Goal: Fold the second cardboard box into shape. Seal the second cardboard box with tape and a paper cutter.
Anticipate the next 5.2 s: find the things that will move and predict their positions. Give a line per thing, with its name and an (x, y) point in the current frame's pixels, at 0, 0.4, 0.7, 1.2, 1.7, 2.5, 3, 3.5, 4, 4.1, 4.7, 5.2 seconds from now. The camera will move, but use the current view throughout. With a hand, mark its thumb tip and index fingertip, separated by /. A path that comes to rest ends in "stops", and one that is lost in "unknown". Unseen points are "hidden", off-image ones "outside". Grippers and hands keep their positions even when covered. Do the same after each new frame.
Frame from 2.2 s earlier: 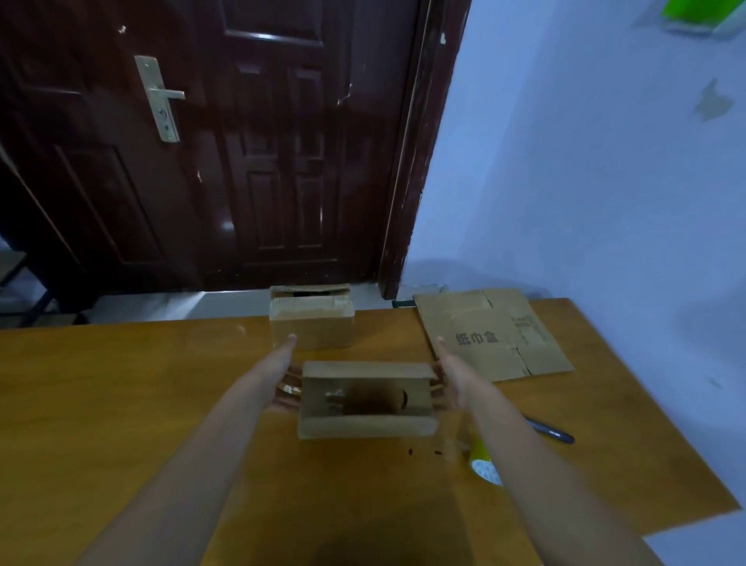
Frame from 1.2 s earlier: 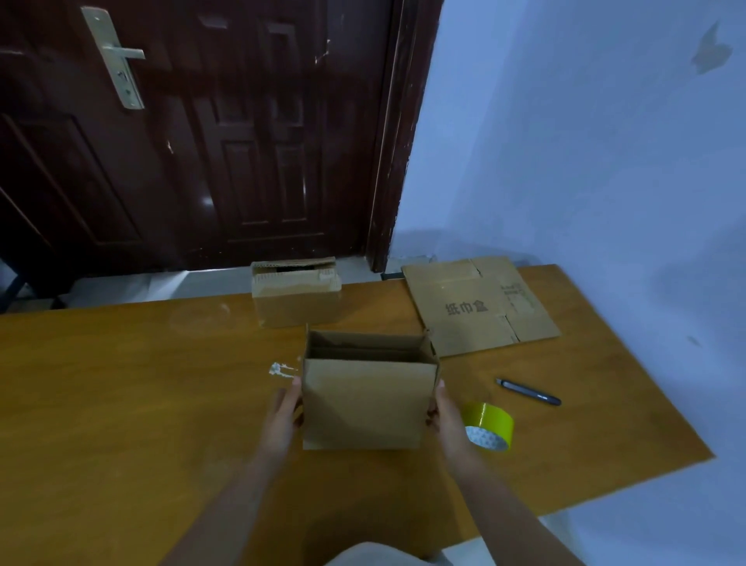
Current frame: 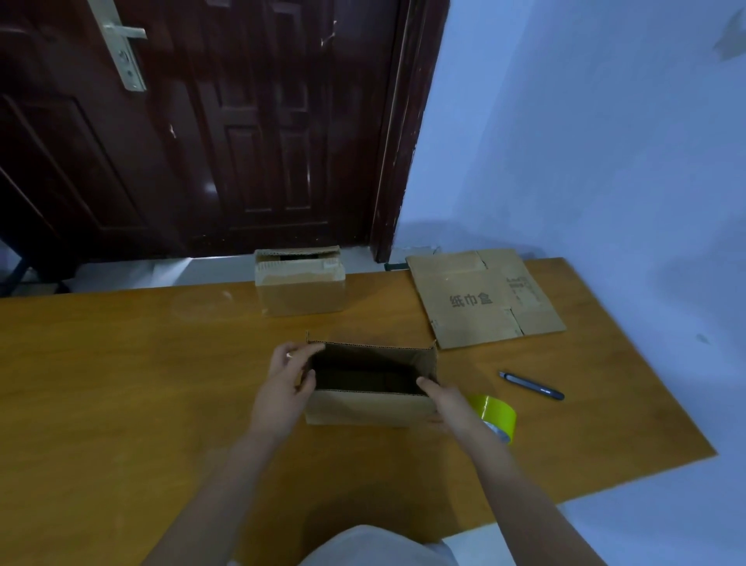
yellow roll of clear tape: (494, 419) (494, 419) (494, 419) (494, 419) (494, 419) (494, 419) (494, 419) (482, 420) (484, 425) (484, 426) (478, 436) (485, 364)
left hand: (313, 369)/(322, 344) (332, 395)/(321, 344) (343, 388)/(326, 340) (351, 386)/(339, 335) (355, 370)/(335, 351) (356, 378)/(332, 319) (392, 373)/(388, 335) (392, 368)/(386, 333) (390, 368)/(386, 334) (390, 367)/(386, 334) (390, 370)/(385, 335) (375, 371)/(372, 351)
right hand: (415, 378)/(424, 389) (403, 386)/(429, 365) (405, 385)/(429, 367) (402, 387)/(425, 364) (389, 384)/(420, 352) (393, 379)/(393, 372) (389, 381)/(393, 348) (460, 397)/(462, 400) (466, 408)/(466, 411) (466, 413)/(466, 411) (460, 401)/(458, 408) (440, 329)/(452, 339)

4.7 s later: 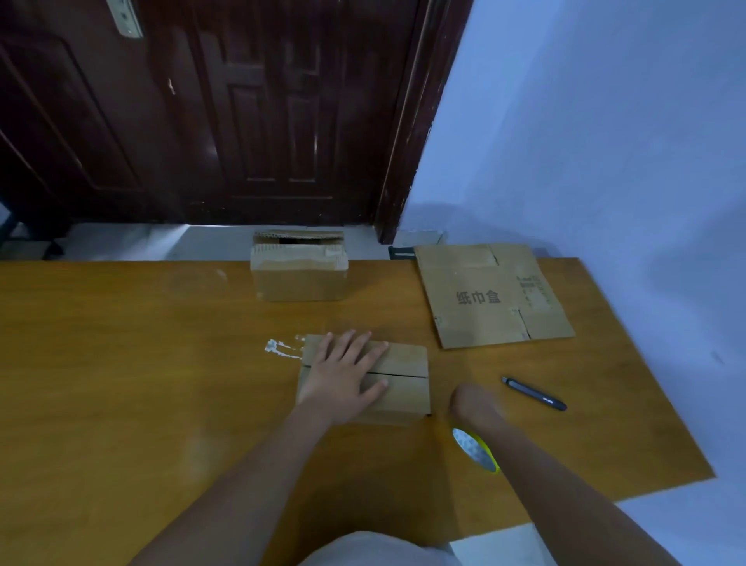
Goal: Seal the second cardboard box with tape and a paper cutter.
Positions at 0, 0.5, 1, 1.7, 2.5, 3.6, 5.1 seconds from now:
yellow roll of clear tape: (476, 447) (495, 390) (420, 390) (377, 372) (472, 386) (488, 382) (471, 384)
left hand: (390, 377)/(386, 336) (373, 376)/(372, 353) (372, 351)/(366, 371) (332, 334)/(325, 356) (328, 335)/(333, 345) (311, 337)/(306, 347) (292, 343)/(290, 353)
right hand: (459, 407)/(456, 414) (449, 339)/(461, 352) (374, 347)/(380, 355) (391, 376)/(376, 363) (426, 354)/(467, 361) (463, 332)/(498, 358) (454, 347)/(480, 365)

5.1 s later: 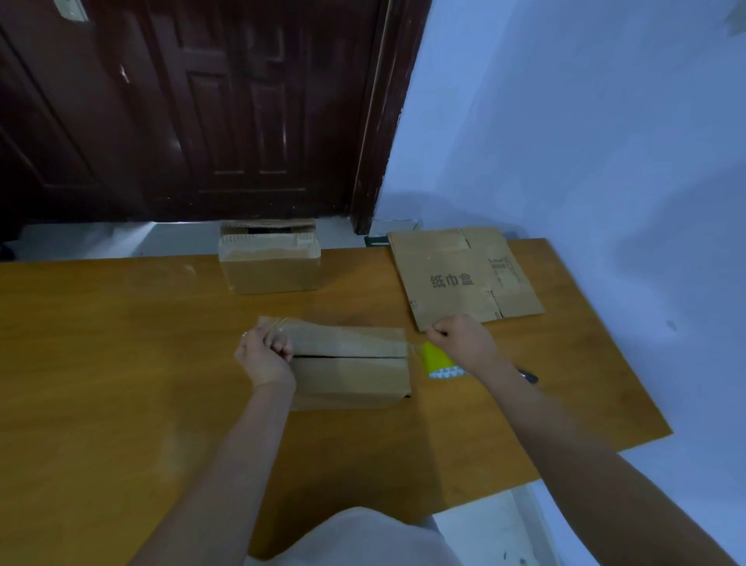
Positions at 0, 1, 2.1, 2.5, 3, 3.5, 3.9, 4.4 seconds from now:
plain brown cardboard box: (347, 368) (347, 368) (343, 366) (305, 356) (305, 358) (298, 348) (304, 345) (307, 345)
yellow roll of clear tape: (443, 359) (418, 359) (418, 365) (375, 388) (379, 393) (379, 370) (375, 382) (404, 377)
left hand: (265, 332)/(264, 341) (258, 339)/(258, 357) (276, 370)/(281, 387) (237, 315)/(237, 311) (256, 309)/(246, 306) (336, 336)/(319, 314) (345, 335)/(325, 308) (343, 334)/(326, 306)
right hand: (428, 327)/(453, 342) (410, 328)/(423, 349) (408, 335)/(426, 355) (377, 350)/(392, 379) (371, 374)/(373, 384) (366, 354)/(368, 355) (361, 362)/(369, 365) (398, 369)/(418, 379)

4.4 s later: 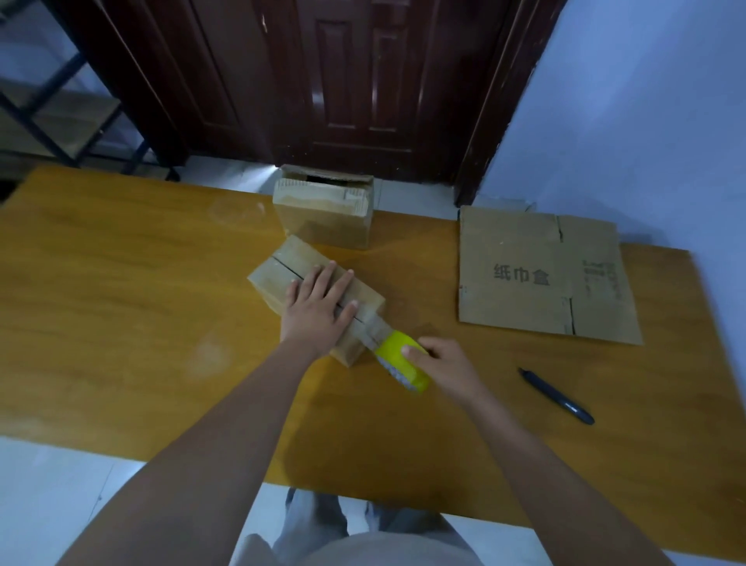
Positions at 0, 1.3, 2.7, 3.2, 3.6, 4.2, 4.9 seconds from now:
yellow roll of clear tape: (403, 361) (416, 383) (419, 386) (419, 385) (418, 389) (402, 386) (399, 396)
black paper cutter: (556, 396) (556, 396) (407, 343) (512, 354) (532, 379) stops
left hand: (354, 298)/(349, 266) (414, 390)/(355, 325) (417, 369)/(357, 307) (418, 369)/(357, 305) (417, 368)/(357, 306) (373, 334)/(350, 326) (362, 350)/(343, 313)
right hand: (402, 350)/(417, 367) (466, 347)/(465, 343) (410, 340)/(399, 336) (522, 359)/(525, 362) (406, 351)/(419, 331) (392, 351)/(393, 354) (398, 364)/(400, 373)

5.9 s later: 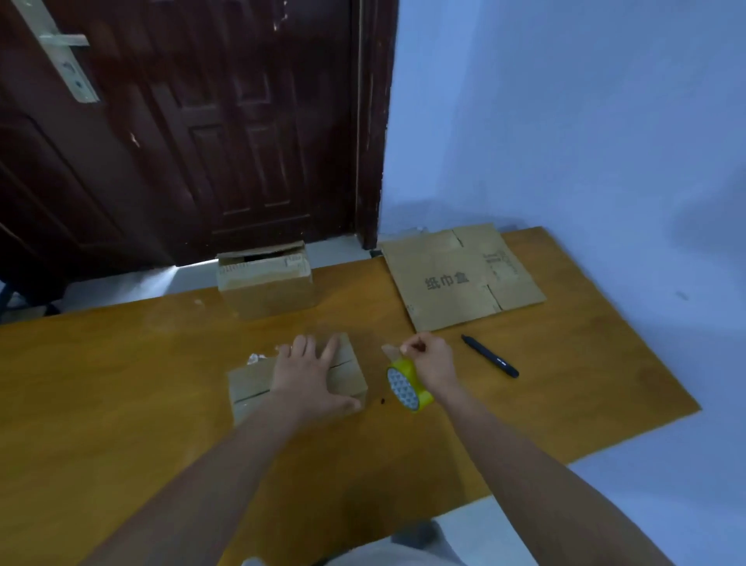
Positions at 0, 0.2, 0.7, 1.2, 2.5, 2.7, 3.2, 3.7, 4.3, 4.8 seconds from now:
plain brown cardboard box: (297, 383) (287, 384) (273, 373) (256, 377) stops
yellow roll of clear tape: (409, 384) (407, 376) (403, 364) (379, 344) (381, 375) (380, 388) (388, 419) (371, 438) (383, 429) (373, 430)
left hand: (361, 400)/(335, 331) (365, 388)/(333, 325) (361, 328)/(338, 317) (372, 306)/(351, 323) (329, 296)/(332, 310) (325, 305)/(327, 321) (345, 318)/(339, 339) (333, 325)/(330, 347) (334, 325)/(332, 339) (336, 328)/(332, 321)
right hand: (405, 347)/(404, 352) (403, 335)/(402, 342) (393, 324)/(395, 328) (362, 303)/(363, 307) (366, 351)/(375, 372) (371, 367)/(368, 384) (383, 394)/(378, 406) (364, 409)/(359, 426) (376, 406)/(381, 421) (364, 409)/(364, 427)

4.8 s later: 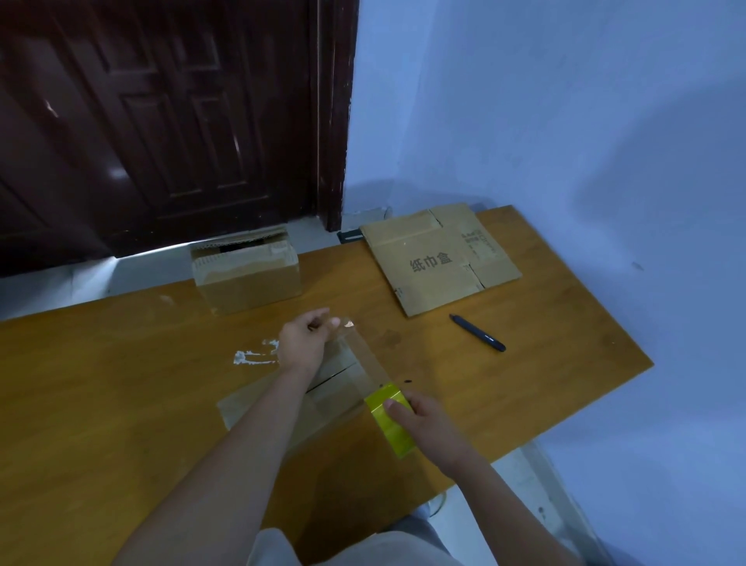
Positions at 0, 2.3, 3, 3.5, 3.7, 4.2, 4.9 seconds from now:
plain brown cardboard box: (298, 403) (323, 401) (234, 390) (228, 389) (228, 391) (244, 387) (272, 366)
yellow roll of clear tape: (393, 420) (391, 412) (336, 387) (343, 396) (349, 401) (347, 432) (351, 428)
left hand: (337, 318)/(331, 311) (324, 318)/(315, 310) (295, 376)/(306, 345) (294, 371)/(308, 337) (295, 370)/(307, 336) (293, 374)/(312, 342) (345, 427)/(296, 362)
right hand: (383, 400)/(381, 418) (381, 390)/(383, 398) (326, 367)/(328, 377) (335, 389)/(344, 411) (348, 392)/(359, 412) (338, 395)/(343, 414) (381, 378)/(380, 400)

